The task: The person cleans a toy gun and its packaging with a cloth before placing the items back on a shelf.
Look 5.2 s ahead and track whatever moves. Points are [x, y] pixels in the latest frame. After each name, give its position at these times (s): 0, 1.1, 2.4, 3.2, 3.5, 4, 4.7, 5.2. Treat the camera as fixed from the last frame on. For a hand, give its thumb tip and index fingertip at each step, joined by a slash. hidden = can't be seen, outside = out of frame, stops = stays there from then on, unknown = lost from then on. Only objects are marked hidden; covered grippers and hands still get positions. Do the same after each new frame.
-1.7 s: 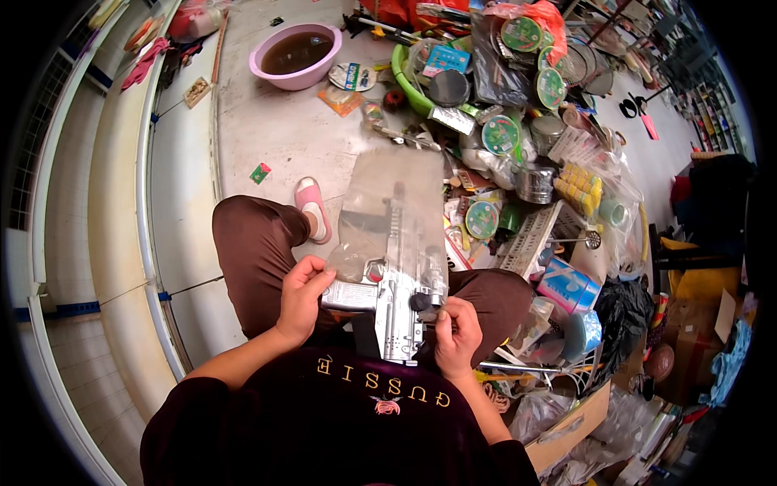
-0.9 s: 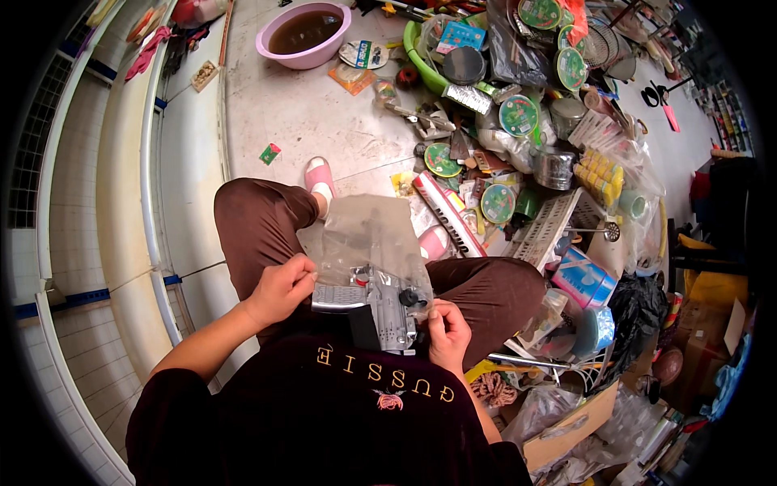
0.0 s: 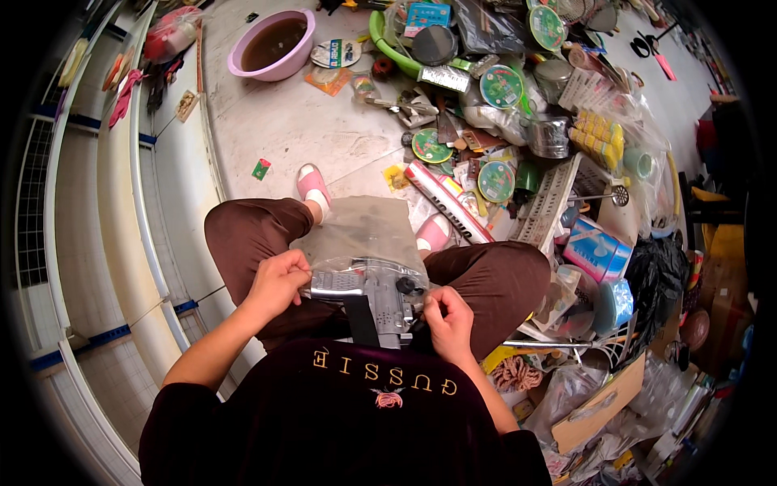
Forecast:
silver toy gun: [380, 298] [367, 271] [365, 286] [365, 292] [367, 293] [371, 295] [374, 304] [362, 283]
translucent plastic bag: [361, 242] [363, 245] [358, 193] [344, 198] [346, 195] [343, 202] [353, 176] [337, 202]
left hand: [306, 274]/[303, 277] [327, 243]/[327, 249] [337, 265]/[323, 207] [339, 271]/[312, 205] [338, 272]/[312, 204] [342, 278]/[317, 204] [347, 276]/[325, 199] [340, 277]/[340, 263]
right hand: [428, 300]/[429, 304] [412, 288]/[413, 281] [359, 249]/[360, 239] [356, 265]/[359, 253] [361, 272]/[362, 259] [359, 260]/[360, 250] [346, 262]/[345, 255] [363, 265]/[365, 261]

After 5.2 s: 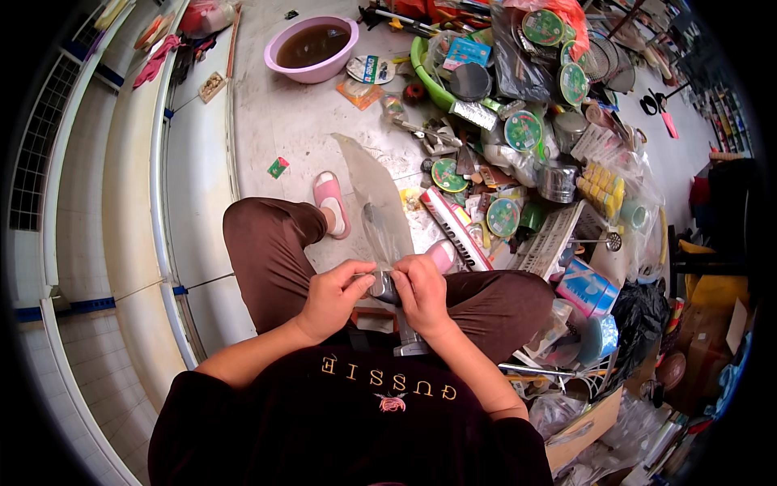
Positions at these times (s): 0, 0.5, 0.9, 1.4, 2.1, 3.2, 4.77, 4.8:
silver toy gun: [391, 292] [381, 292] [384, 301] [384, 302] [328, 276] [340, 250] [385, 291] [385, 291]
translucent plastic bag: [378, 213] [381, 248] [371, 255] [360, 257] [314, 222] [351, 241] [379, 278] [379, 278]
left hand: [370, 284]/[370, 270] [367, 277]/[359, 277] [358, 284]/[364, 270] [361, 302]/[380, 273] [291, 249]/[294, 220] [293, 225]/[305, 215] [375, 293]/[361, 288] [374, 290]/[362, 287]
right hand: [394, 275]/[398, 272] [390, 298]/[402, 283] [396, 321]/[405, 295] [402, 310]/[409, 288] [370, 312]/[368, 279] [404, 267]/[401, 286] [413, 290]/[414, 296] [413, 289]/[414, 295]

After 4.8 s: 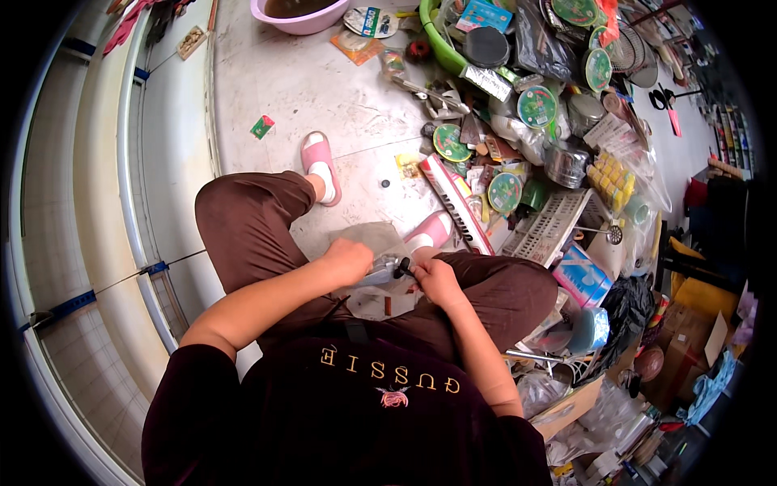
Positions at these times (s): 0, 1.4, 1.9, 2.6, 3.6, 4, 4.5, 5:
silver toy gun: [381, 270] [378, 250] [380, 245] [381, 259] [382, 236] [387, 234] [393, 243] [405, 235]
translucent plastic bag: [375, 255] [380, 252] [373, 235] [363, 227] [383, 242] [396, 238] [396, 233] [409, 227]
small black round cap: [385, 182] [385, 182] [385, 182] [384, 185] [397, 219] hidden hidden hidden
left hand: [370, 269]/[356, 265] [377, 233]/[372, 229] [373, 259]/[364, 250] [364, 258]/[357, 258] [375, 213]/[367, 221] [374, 218]/[366, 224] [384, 236]/[376, 237] [337, 193]/[348, 141]
right hand: [412, 269]/[412, 274] [418, 254]/[414, 237] [404, 246]/[400, 227] [391, 201]/[390, 189] [404, 232]/[411, 212] [422, 229]/[431, 211] [417, 244]/[413, 228] [462, 206]/[429, 202]

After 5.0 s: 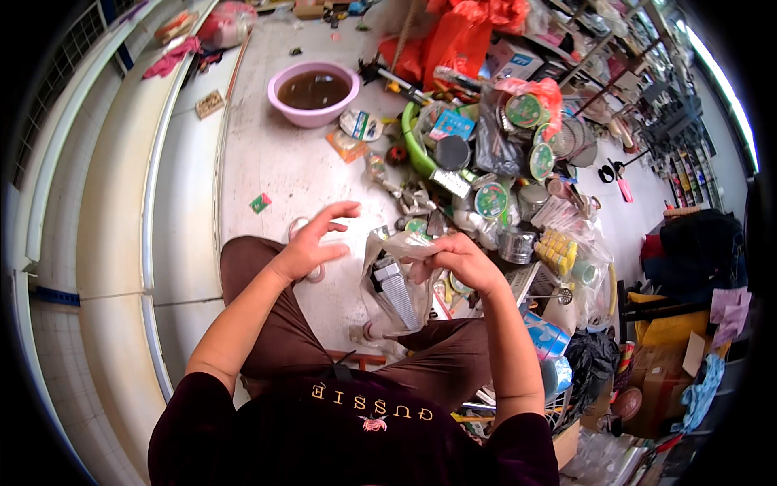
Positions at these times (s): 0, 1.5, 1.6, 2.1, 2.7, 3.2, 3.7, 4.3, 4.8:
silver toy gun: [393, 286] [450, 269] [453, 271] [433, 259] [437, 251] [446, 258] [431, 254] [421, 252] [431, 243]
translucent plastic bag: [396, 279] [451, 277] [454, 278] [433, 259] [431, 256] [449, 259] [425, 257] [421, 250] [440, 246]
left hand: [346, 253]/[357, 217] [381, 188]/[411, 177] [378, 192]/[406, 186] [386, 173]/[414, 173] [396, 154]/[416, 154] [383, 152]/[398, 155] [377, 181]/[391, 196] [377, 182]/[387, 192] [415, 177]/[427, 121]
right hand: [433, 264]/[410, 263] [543, 279]/[536, 279] [544, 289]/[537, 294] [528, 271]/[527, 265] [517, 244]/[528, 208] [532, 279]/[531, 284] [522, 273]/[512, 239] [494, 296]/[504, 221] [469, 244]/[469, 226]

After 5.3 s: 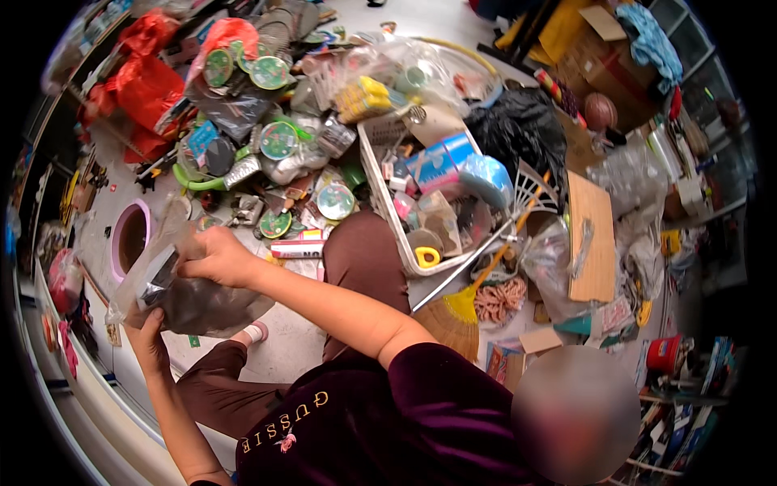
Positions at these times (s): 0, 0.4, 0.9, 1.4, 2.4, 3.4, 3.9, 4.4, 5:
silver toy gun: [182, 292] [186, 271] [177, 275] [171, 318] [140, 300] hidden hidden hidden hidden
translucent plastic bag: [188, 286] [189, 268] [180, 273] [166, 312] [135, 295] hidden hidden hidden hidden
black toy gun in labeled packaging: hidden hidden hidden hidden hidden [141, 312] [140, 250] [142, 239] [133, 242]
left hand: [158, 312]/[141, 281] [138, 287]/[128, 272] [168, 283]/[154, 274] [137, 324]/[136, 316] [115, 318]/[119, 320] [165, 358]/[161, 351] [110, 348]/[95, 339] [72, 343]/[66, 348] [56, 352]/[58, 357]
right hand: [186, 270]/[181, 262] [440, 219]/[437, 201] [365, 221]/[359, 204] [252, 251]/[246, 235] [319, 392]/[326, 395] [179, 276]/[173, 286] [171, 269]/[166, 260] [160, 256]/[164, 248] [145, 255]/[150, 249]

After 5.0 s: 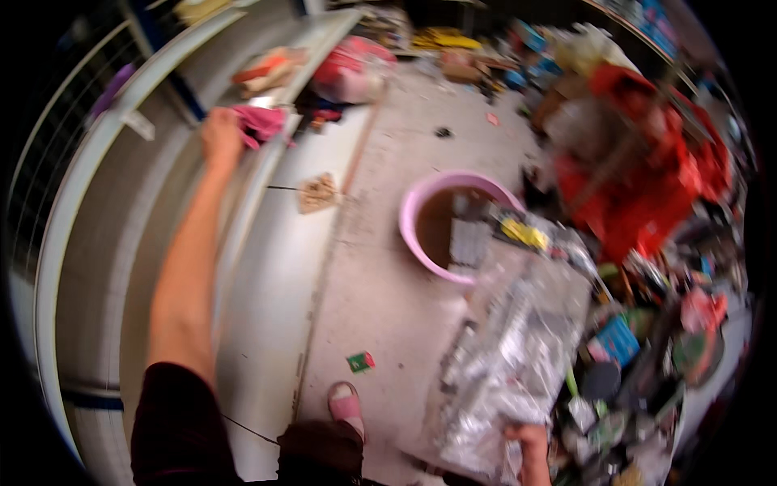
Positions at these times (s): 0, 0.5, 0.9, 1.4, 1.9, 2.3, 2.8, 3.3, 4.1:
black toy gun in labeled packaging: [512, 346] [490, 417] [482, 474] outside outside outside outside outside outside
pink cloth: [256, 123] [443, 387] [496, 470] outside outside outside outside outside outside
left hand: [233, 112]/[229, 114] [425, 288]/[435, 278] outside outside outside outside outside outside outside
right hand: [510, 430]/[509, 397] [479, 465]/[477, 448] outside/[477, 479] outside outside outside outside outside outside/[638, 473]

